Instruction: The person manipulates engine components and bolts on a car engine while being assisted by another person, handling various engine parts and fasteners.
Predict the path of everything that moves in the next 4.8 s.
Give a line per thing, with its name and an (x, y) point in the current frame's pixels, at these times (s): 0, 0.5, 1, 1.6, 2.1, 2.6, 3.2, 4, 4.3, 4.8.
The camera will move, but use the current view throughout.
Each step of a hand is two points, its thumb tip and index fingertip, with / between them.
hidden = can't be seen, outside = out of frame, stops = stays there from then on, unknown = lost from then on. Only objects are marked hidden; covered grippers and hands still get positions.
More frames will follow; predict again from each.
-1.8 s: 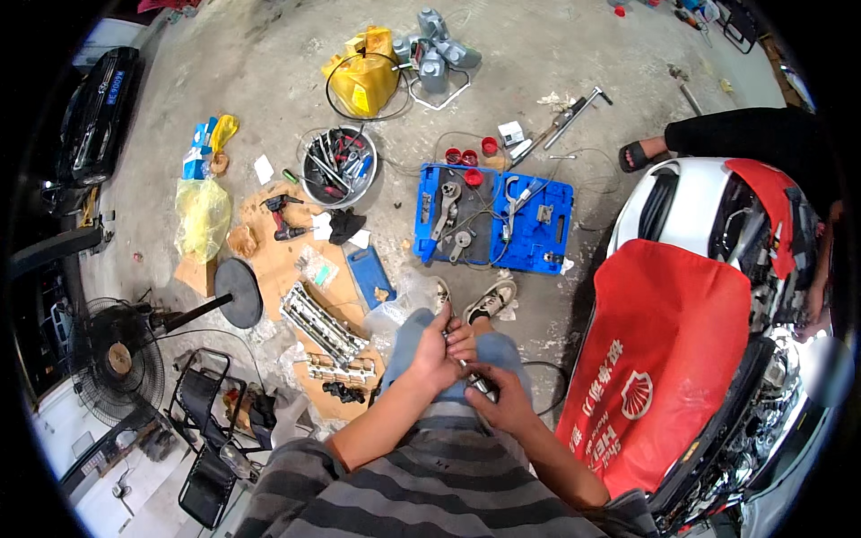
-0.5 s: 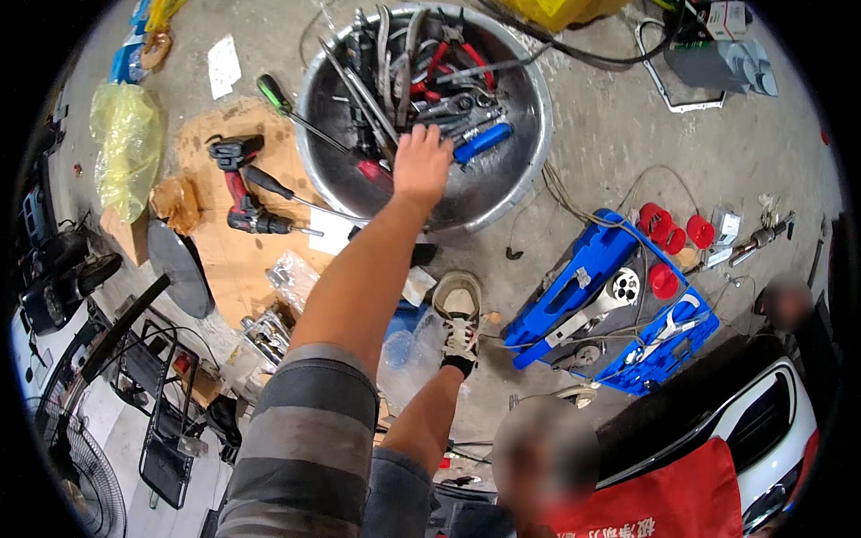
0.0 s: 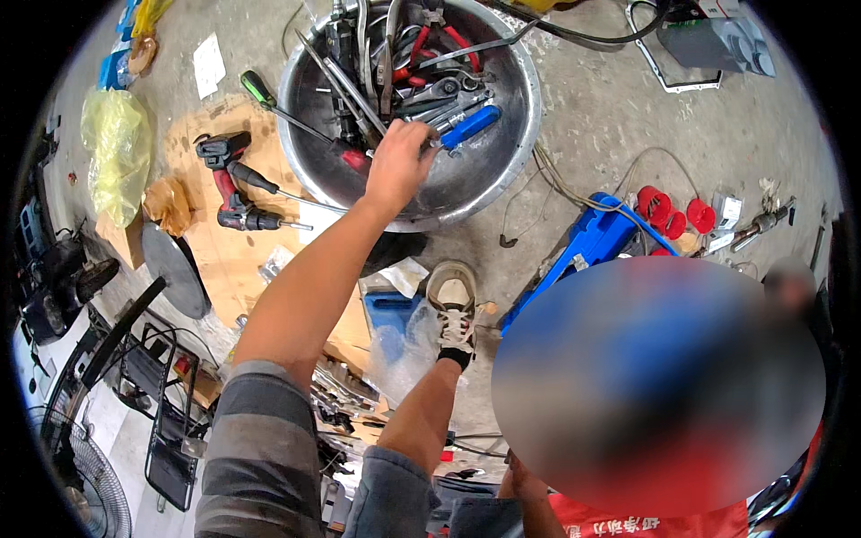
small ratchet wrench with black handle: hidden (532, 452) (535, 454) (561, 468) (579, 484) (582, 465) (592, 455) (572, 422) (586, 387) (607, 324)
steel extension bar: hidden (527, 407) (530, 409) (555, 419) (571, 437) (567, 425) (595, 407) (538, 392) (514, 422) (544, 397)
chrome socket: hidden hidden (533, 246) (591, 352) (614, 378) (582, 380) (627, 368) (551, 346) (518, 370) (550, 353)
left hand: (433, 154)/(434, 137) (465, 154)/(482, 139) (543, 273)/(533, 225) (588, 370)/(588, 330) (614, 375)/(617, 364) (582, 367)/(578, 389) (628, 354)/(621, 377) (544, 330)/(550, 348) (512, 360)/(521, 376) (546, 352)/(550, 368)
right hand: (511, 449)/(510, 437) (518, 445)/(521, 434) (522, 448)/(523, 435) (544, 458)/(547, 443) (556, 475)/(560, 459) (562, 454)/(562, 443) (608, 427)/(593, 419) (563, 403)/(553, 407) (596, 311)/(593, 320) (554, 393)/(534, 390)

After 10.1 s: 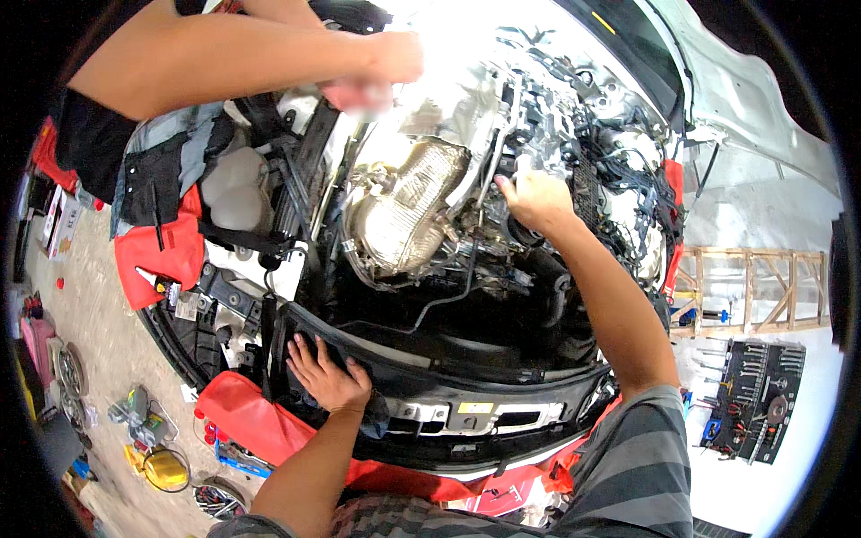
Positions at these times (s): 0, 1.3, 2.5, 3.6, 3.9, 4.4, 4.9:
steel extension bar: hidden (523, 177) hidden (501, 167) (503, 172) stops
right hand: (504, 177)/(526, 175) (508, 183)/(527, 182) (497, 176)/(520, 185) (493, 179)/(503, 167) (487, 181)/(505, 172) (496, 177)/(507, 170) (503, 178)/(506, 166)

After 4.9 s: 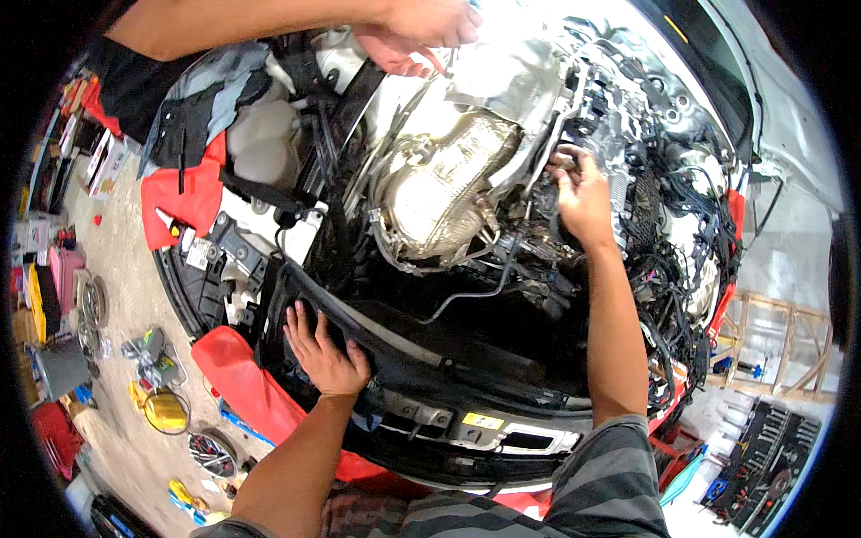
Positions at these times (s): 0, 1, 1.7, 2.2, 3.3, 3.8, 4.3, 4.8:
steel extension bar: (565, 161) (597, 82) (564, 67) hidden hidden hidden (571, 70) (577, 79)
right hand: (558, 167)/(563, 154) (584, 83)/(585, 78) (564, 81)/(558, 73) (567, 75)/(581, 79) (556, 76)/(571, 76) (556, 77)/(573, 77) (552, 78)/(568, 75) (553, 84)/(571, 83)

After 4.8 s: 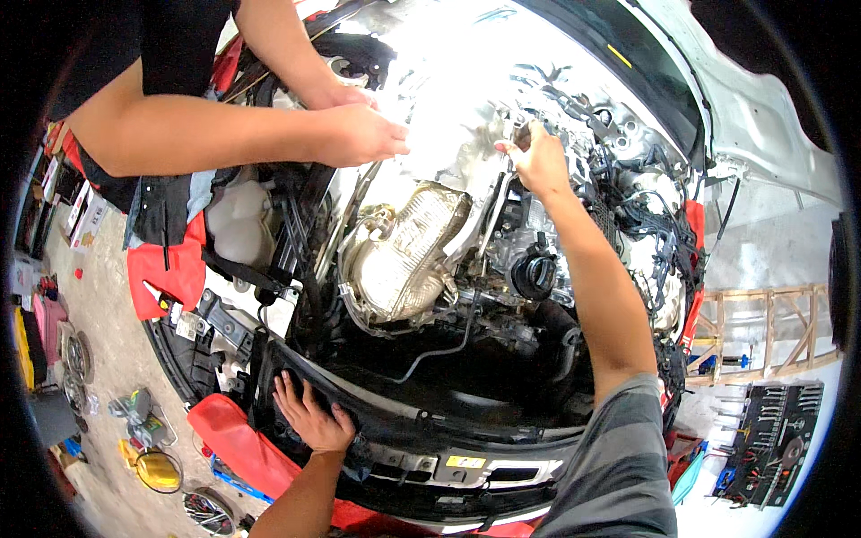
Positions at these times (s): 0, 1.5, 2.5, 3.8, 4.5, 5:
steel extension bar: (522, 136) (523, 160) (573, 110) (544, 127) (543, 123) hidden
left hand: (332, 403)/(304, 380) (524, 147)/(519, 124) (494, 118)/(485, 104) (484, 118)/(488, 120) (546, 125)/(528, 112) (549, 124)/(540, 113)
right hand: (499, 145)/(517, 140) (504, 164)/(511, 150) (552, 115)/(553, 112) (534, 132)/(539, 126) (534, 134)/(538, 129) (543, 128)/(538, 108)

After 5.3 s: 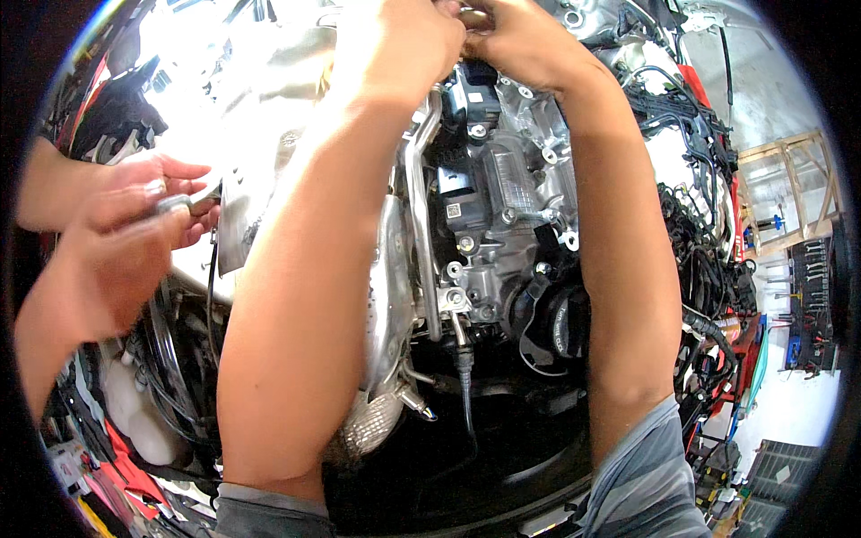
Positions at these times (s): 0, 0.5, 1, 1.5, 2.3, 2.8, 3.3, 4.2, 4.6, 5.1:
left hand: (451, 4)/outside (453, 2)/outside (444, 1)/outside (456, 10)/(448, 2) (450, 6)/(443, 1) (443, 11)/(445, 6) (446, 22)/(442, 17) (462, 14)/(447, 10) (465, 10)/(451, 10) (450, 8)/(442, 5)
right hand: (462, 21)/outside (443, 35)/(443, 30) (435, 40)/(451, 44) (447, 60)/(455, 47) (437, 64)/(452, 50) (443, 55)/(450, 42) (447, 52)/(448, 51) (454, 44)/(463, 46) (457, 46)/(456, 43) (450, 38)/(451, 39)

